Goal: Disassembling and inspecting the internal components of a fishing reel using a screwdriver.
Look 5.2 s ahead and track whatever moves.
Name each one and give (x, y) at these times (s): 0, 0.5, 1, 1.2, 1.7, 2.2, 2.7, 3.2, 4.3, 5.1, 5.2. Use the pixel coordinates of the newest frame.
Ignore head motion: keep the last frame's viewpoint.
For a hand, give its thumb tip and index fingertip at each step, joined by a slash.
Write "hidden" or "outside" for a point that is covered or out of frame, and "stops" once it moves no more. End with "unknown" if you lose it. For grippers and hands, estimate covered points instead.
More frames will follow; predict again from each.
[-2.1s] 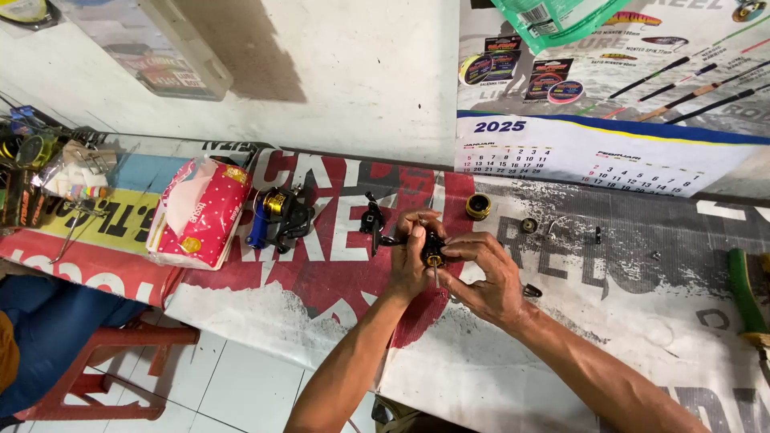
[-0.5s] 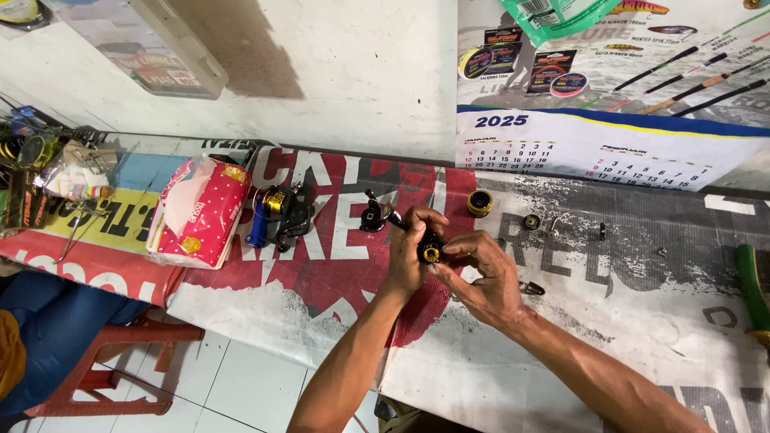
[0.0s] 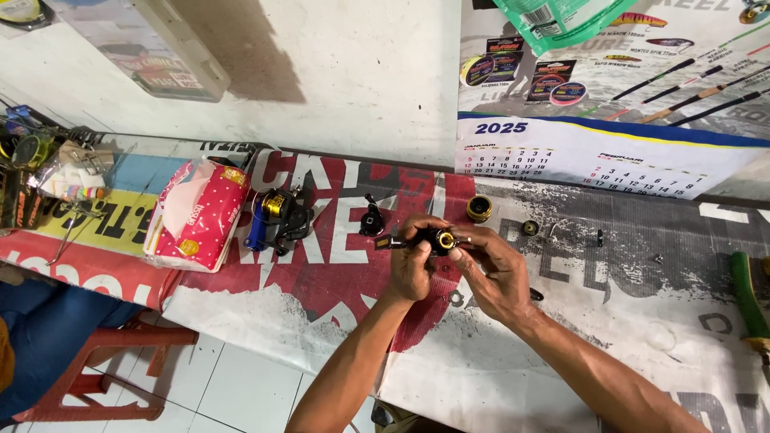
black fishing reel body: (433, 241) (430, 241) (430, 242) (431, 243) (428, 247) (428, 247) (430, 245) (442, 228) (442, 222) (418, 240) (417, 240)
left hand: (428, 241)/(444, 226) (424, 245)/(435, 219) (440, 250)/(436, 215) (440, 250)/(436, 213) (426, 250)/(433, 215) (432, 253)/(438, 216) (433, 253)/(438, 222) (439, 234)/(450, 213) (433, 226)/(401, 187) (391, 233)/(426, 201) (393, 225)/(430, 199)
right hand: (453, 249)/(453, 235) (450, 258)/(459, 232) (446, 260)/(457, 233) (446, 260)/(457, 235) (444, 266)/(440, 256) (451, 267)/(445, 263) (456, 259)/(456, 242) (472, 228)/(476, 203) (456, 236)/(461, 214) (439, 264)/(437, 252) (450, 257)/(445, 241)

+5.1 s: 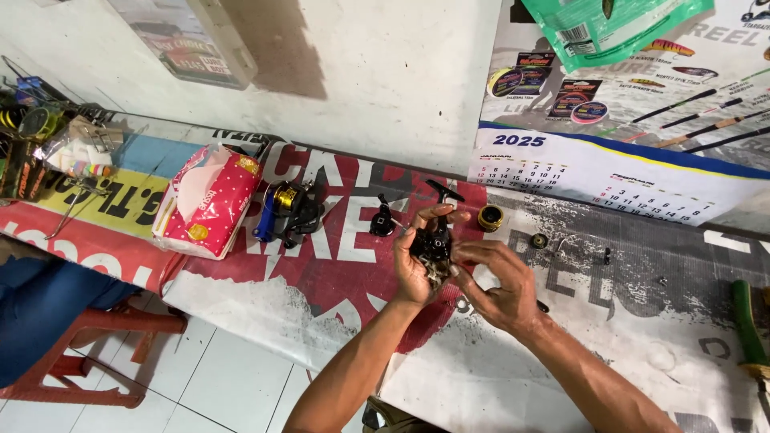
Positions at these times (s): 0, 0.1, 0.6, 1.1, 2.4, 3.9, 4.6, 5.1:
black fishing reel body: (434, 242) (433, 242) (436, 244) (426, 248) (431, 245) (500, 270) (529, 278) (468, 260)
left hand: (408, 233)/(445, 204) (411, 225)/(449, 202) (415, 227)/(454, 201) (406, 230)/(455, 216) (412, 229)/(446, 228) (495, 247)/(534, 214) (524, 257)/(568, 222) (457, 241)/(494, 213)
right hand: (453, 267)/(453, 255) (465, 261)/(462, 245) (451, 284)/(451, 269) (438, 292)/(439, 287) outside (537, 299)/(525, 305) (611, 304)/(608, 297) outside

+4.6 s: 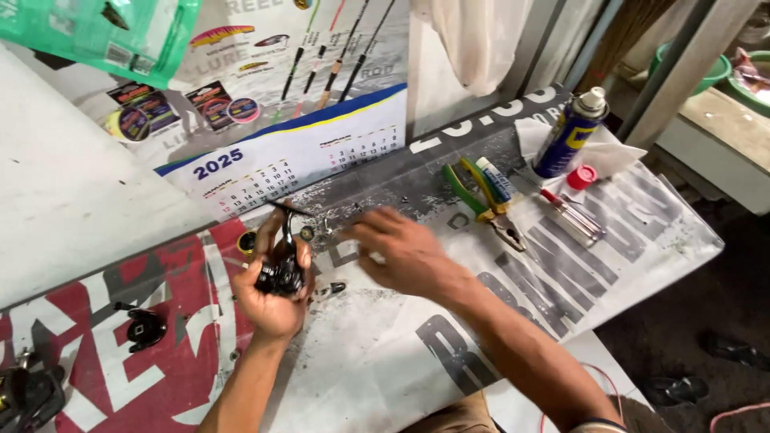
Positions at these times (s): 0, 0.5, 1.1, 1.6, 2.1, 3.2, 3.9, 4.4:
black fishing reel body: (280, 277) (221, 303) (174, 321) (170, 327) (188, 324) (189, 326) (177, 335) (181, 333)
screwdriver with red and clear handle: (561, 206) (568, 197) (354, 288) (230, 332) (241, 329) (217, 337) (212, 337) (229, 322)
left hand: (257, 265)/(280, 207) (191, 296)/(218, 242) (140, 316)/(160, 265) (138, 326)/(138, 272) (162, 317)/(157, 267) (177, 320)/(165, 276) (156, 328)/(145, 280) (160, 327)/(155, 278)
right hand: (356, 247)/(351, 243) (565, 210)/(571, 200) (381, 298)/(364, 281) (268, 331)/(254, 308) (278, 327)/(263, 304) (257, 329)/(254, 323) (240, 338)/(247, 298) (252, 331)/(264, 283)

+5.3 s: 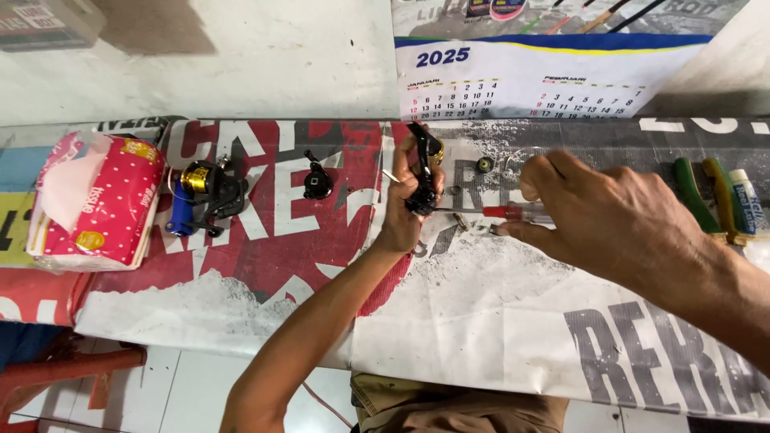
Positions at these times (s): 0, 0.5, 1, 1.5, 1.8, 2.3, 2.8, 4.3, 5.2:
black fishing reel body: (422, 196) (442, 195) (450, 192) (446, 179) (450, 188) (459, 197) (469, 184) (490, 162) (496, 170)
screwdriver with red and clear handle: (497, 212) (519, 210) (530, 216) (503, 226) (469, 229) (468, 241) (473, 213) (520, 138) (550, 127)
left hand: (429, 189)/(427, 142) (434, 178)/(451, 134) (445, 175)/(460, 131) (431, 161)/(456, 143) (437, 166)/(450, 134) (451, 177)/(449, 133) (456, 171)/(453, 151) (491, 147)/(470, 96) (499, 159)/(480, 103)
right hand: (508, 230)/(534, 177) (531, 230)/(558, 192) (543, 231)/(561, 205) (521, 228)/(528, 208) (493, 221)/(484, 203) (490, 219)/(483, 207) (487, 205)/(494, 193) (501, 178)/(507, 171) (503, 188)/(526, 173)

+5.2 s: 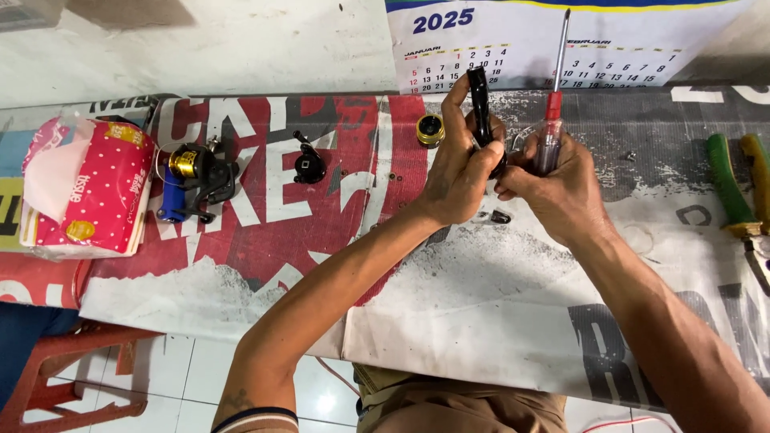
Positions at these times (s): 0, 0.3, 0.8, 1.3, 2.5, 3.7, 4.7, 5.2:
black fishing reel body: (491, 156) (486, 161) (480, 162) (410, 158) (378, 174) (391, 182) (393, 190) (380, 182)
screwdriver with red and clear handle: (553, 107) (548, 118) (503, 204) (482, 173) (384, 212) outside (729, 166) (729, 166)
left hand: (493, 146)/(473, 80) (489, 153)/(470, 86) (487, 140)/(477, 121) (400, 127)/(422, 102) (349, 157)/(382, 149) (370, 161)/(405, 128) (376, 173)/(407, 125) (361, 161)/(390, 114)
right hand: (499, 175)/(525, 160) (500, 184)/(522, 171) (498, 187)/(509, 190) (491, 221)/(504, 194) (412, 211)/(411, 199) (769, 198)/outside (588, 191)/(607, 170) (385, 207)/(369, 161)

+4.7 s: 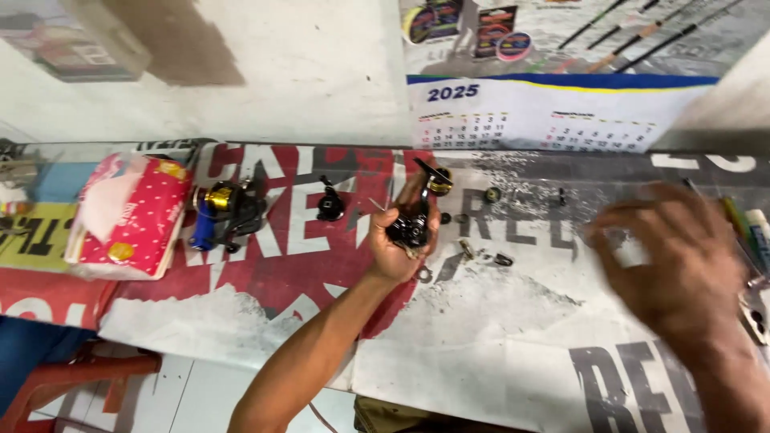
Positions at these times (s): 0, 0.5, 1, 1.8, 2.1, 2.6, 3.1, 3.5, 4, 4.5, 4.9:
black fishing reel body: (409, 227) (398, 219) (413, 217) (407, 215) (412, 221) (413, 224) (409, 224) (412, 224) (409, 224) (395, 219) (382, 226)
left hand: (394, 211)/(423, 172) (382, 200)/(409, 162) (406, 194)/(422, 182) (396, 191)/(397, 191) (407, 196)/(391, 182) (413, 197)/(395, 181) (407, 196)/(399, 181) (404, 194)/(402, 181) (406, 204)/(406, 194) (377, 204)/(385, 164) (362, 227)/(346, 158)
right hand: (583, 234)/(598, 217) (402, 241)/(391, 200) (425, 238)/(416, 203) (422, 225)/(416, 199) (426, 235)/(415, 199) (427, 239)/(415, 211) (421, 239)/(410, 211) (428, 243)/(415, 205) (426, 239)/(413, 209) (420, 238)/(414, 205) (398, 253)/(409, 219)

